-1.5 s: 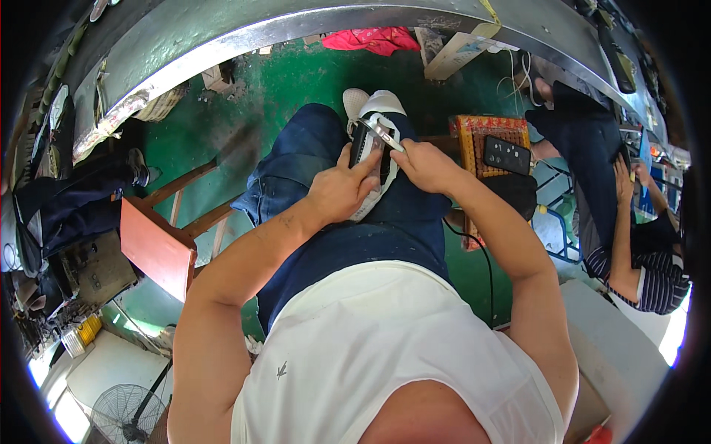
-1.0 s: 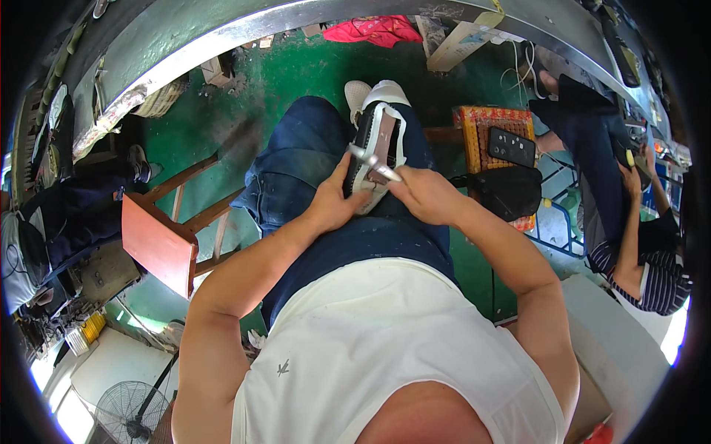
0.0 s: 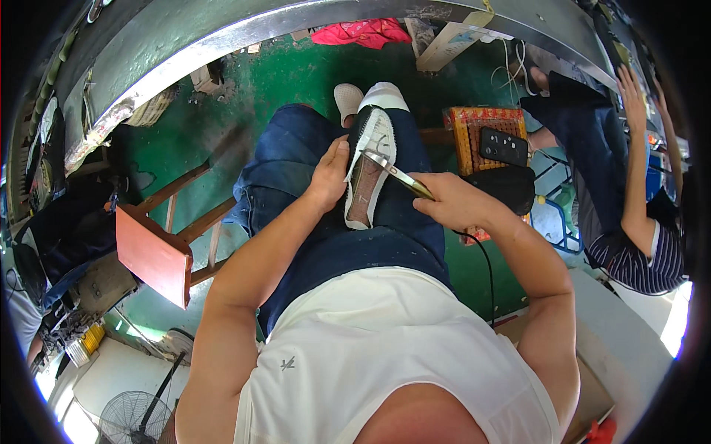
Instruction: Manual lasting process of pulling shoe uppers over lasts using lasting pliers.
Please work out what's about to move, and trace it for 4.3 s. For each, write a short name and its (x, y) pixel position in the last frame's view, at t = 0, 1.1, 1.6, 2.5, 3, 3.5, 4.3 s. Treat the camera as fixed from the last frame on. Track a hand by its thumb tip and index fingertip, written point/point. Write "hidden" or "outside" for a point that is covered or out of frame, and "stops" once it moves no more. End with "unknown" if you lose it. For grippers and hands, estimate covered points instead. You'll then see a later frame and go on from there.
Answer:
metal lasting pliers: (398, 174) (389, 172) (415, 133) (393, 188) (401, 193) (401, 207) (411, 170)
black loafer on a last: (369, 166) (360, 161) (364, 165) (362, 169) (369, 167) (369, 169) (289, 43)
left hand: (343, 140)/(357, 136) (360, 143)/(351, 132) (370, 142)/(356, 142) (376, 151)/(366, 143) (369, 175)/(347, 138) (364, 199)/(335, 153) (239, 77)/(299, 54)
right hand: (416, 203)/(415, 193) (387, 191)/(391, 204) (422, 152)/(429, 160) (410, 202)/(410, 185) (413, 209)/(426, 208) (413, 217)/(430, 214) (414, 182)/(417, 191)

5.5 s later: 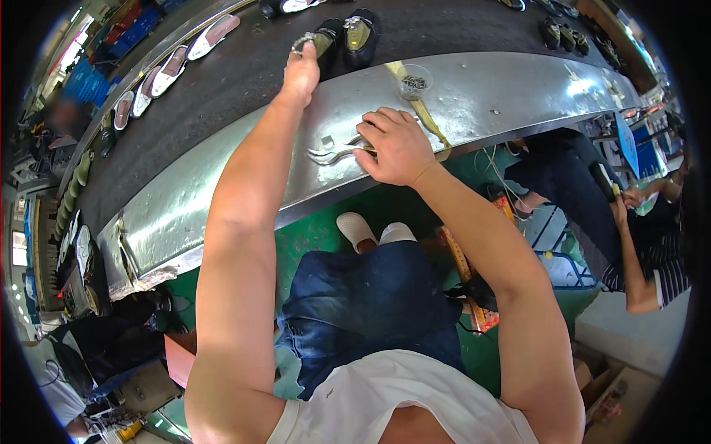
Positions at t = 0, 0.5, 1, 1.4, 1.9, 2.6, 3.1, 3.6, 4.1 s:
black loafer on a last: (322, 47) (350, 37) stops
black loafer on a last: (170, 70) (170, 70) (170, 70) (170, 70) (170, 70) (170, 70) (170, 70) (178, 70) (162, 207)
black loafer on a last: (146, 91) (146, 91) (146, 91) (146, 91) (146, 91) (146, 91) (146, 91) (157, 79) (139, 205)
left hand: (306, 44)/(301, 52) (289, 141)/(287, 132) (267, 321)/(284, 322) (256, 326)/(253, 325) (282, 370)/(275, 368) (163, 159)/(164, 160) (151, 86)/(150, 96) (170, 85)/(156, 101) (164, 239)/(143, 235)
right hand: (357, 153)/(362, 132) (357, 152)/(362, 129) (390, 246)/(387, 228) (424, 275)/(437, 272) (416, 290)/(427, 278) (374, 163)/(367, 126) (378, 183)/(384, 149) (366, 180)/(367, 138) (365, 175)/(363, 130)

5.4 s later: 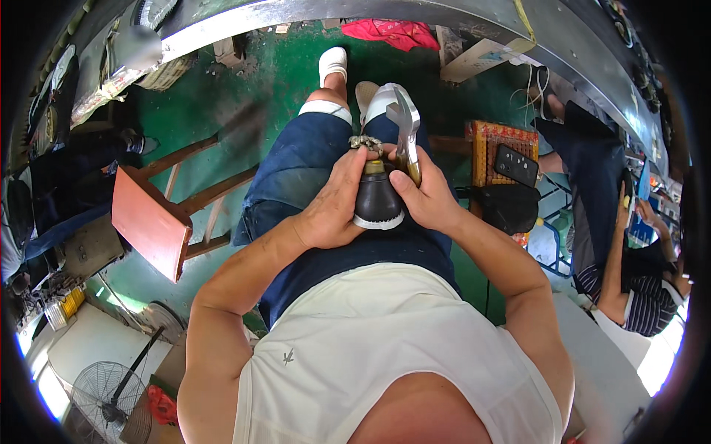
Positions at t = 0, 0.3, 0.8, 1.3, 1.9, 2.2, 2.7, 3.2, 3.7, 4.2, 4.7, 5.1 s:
metal lasting pliers: (408, 142) (392, 162) (363, 166) (409, 217) (407, 218) (407, 219) (405, 221) (405, 221) (431, 217) (417, 185) (414, 178) (402, 183)
black loafer on a last: (377, 189) (373, 181) (368, 171) (361, 120) (383, 178) (383, 185) (380, 173) (391, 117) (371, 158) (388, 160) (387, 157) (378, 154)
left hand: (375, 214)/(367, 146) (370, 206)/(372, 140) (369, 187)/(357, 125) (335, 143)/(351, 84) (376, 152)/(394, 153) (366, 133)/(388, 161) (373, 116)/(390, 146) (385, 146)/(372, 102) (357, 141)/(358, 161) (394, 198)/(360, 150) (388, 198)/(355, 154) (381, 191)/(352, 153)
right hand: (391, 174)/(390, 150) (382, 216)/(389, 153) (378, 199)/(381, 144) (413, 224)/(418, 203) (397, 152)/(378, 163) (398, 166)/(383, 181) (391, 192)/(402, 147) (430, 122)/(432, 90) (451, 242)/(444, 219) (448, 200)/(440, 174) (446, 183)/(439, 167) (428, 195)/(421, 174)

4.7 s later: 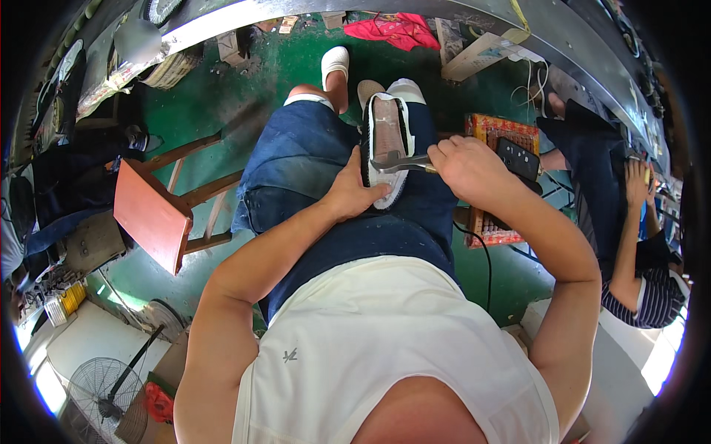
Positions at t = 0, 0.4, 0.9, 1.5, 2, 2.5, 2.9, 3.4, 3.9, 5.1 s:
metal lasting pliers: (413, 163) (401, 170) (394, 165) (398, 171) (413, 136) (439, 117) (403, 114) (407, 153) (450, 150) (406, 149)
black loafer on a last: (388, 150) (379, 147) (383, 150) (379, 136) (383, 134) (379, 139) (382, 140) (381, 142) (369, 137) (381, 145)
left hand: (388, 190)/(357, 147) (382, 184)/(353, 147) (378, 179)/(357, 150) (350, 137)/(357, 141) (372, 146)/(366, 122) (379, 144)/(381, 121) (382, 154)/(364, 125) (376, 176)/(354, 129) (399, 90)/(386, 67) (365, 137)/(363, 141)
right hand: (446, 174)/(439, 158) (428, 186)/(421, 165) (435, 185)/(439, 181) (413, 198)/(417, 185) (423, 156)/(428, 151) (443, 140)/(440, 144) (410, 131)/(420, 146) (416, 172)/(424, 183) (443, 168)/(440, 171) (416, 183)/(413, 177)

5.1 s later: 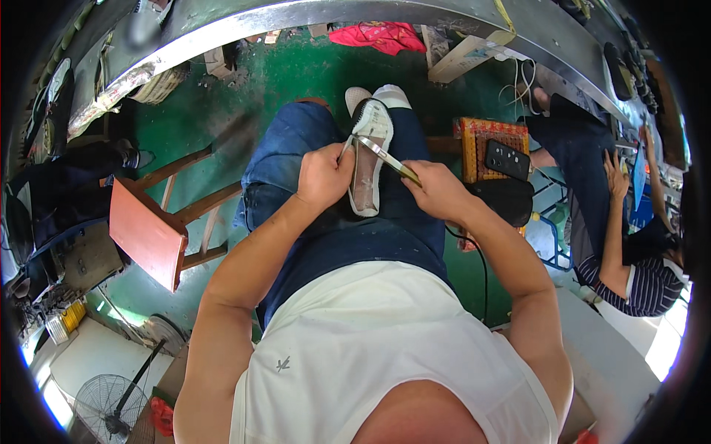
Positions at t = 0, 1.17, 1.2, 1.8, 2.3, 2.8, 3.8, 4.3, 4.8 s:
metal lasting pliers: (391, 162) (412, 162) (417, 160) (399, 137) (391, 191) (402, 189) (443, 21) outside outside
black loafer on a last: (368, 158) (365, 160) (366, 161) (365, 161) (364, 164) (368, 160) (324, 101) outside outside
black loafer on a last: (154, 11) (154, 11) (154, 11) (154, 11) (154, 11) (154, 11) (154, 11) (154, 11) (145, 29)
left hand: (351, 151)/(349, 155) (361, 140)/(360, 131) (362, 140)/(360, 131) (376, 146)/(363, 137) (376, 149)/(366, 141) (370, 188)/(341, 152) (297, 128)/(295, 88) outside outside
right hand: (404, 194)/(401, 188) (424, 181)/(417, 193) (425, 174)/(419, 186) (409, 159)/(423, 172) (411, 209)/(417, 198) (417, 199)/(428, 211) (453, 47)/(467, 33) outside outside

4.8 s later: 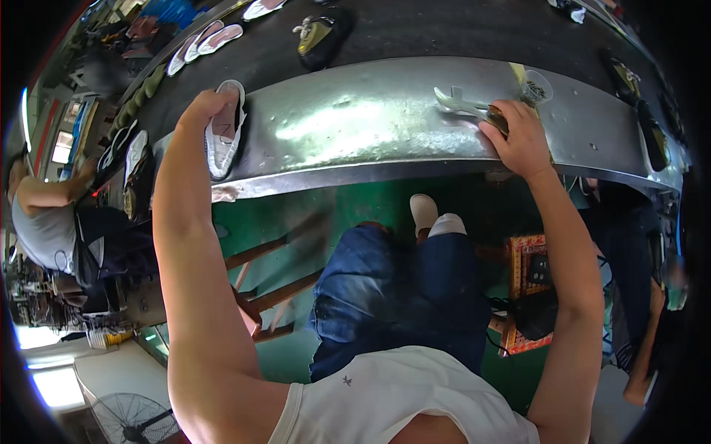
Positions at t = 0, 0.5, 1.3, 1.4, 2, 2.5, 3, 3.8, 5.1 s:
metal lasting pliers: (472, 109) (475, 145) (439, 288) (433, 289) (429, 275) (449, 286) (440, 279) (466, 272) (441, 306)
black loafer on a last: (226, 130) (396, 279) (409, 281) (408, 281) (408, 277) (419, 313) (419, 303) (426, 281) (432, 277)
left hand: (228, 99)/(217, 89) (390, 274)/(379, 223) (402, 263)/(402, 240) (401, 262)/(402, 240) (404, 256)/(405, 235) (411, 334)/(414, 303) (411, 325)/(411, 295) (413, 285)/(415, 275) (426, 316)/(414, 283)
right hand: (485, 127)/(495, 107) (486, 173)/(492, 156) (437, 306)/(436, 302) (433, 308)/(430, 308) (433, 296)/(437, 289) (432, 310)/(432, 295) (422, 316)/(429, 286) (432, 292)/(441, 273) (460, 321)/(462, 309)

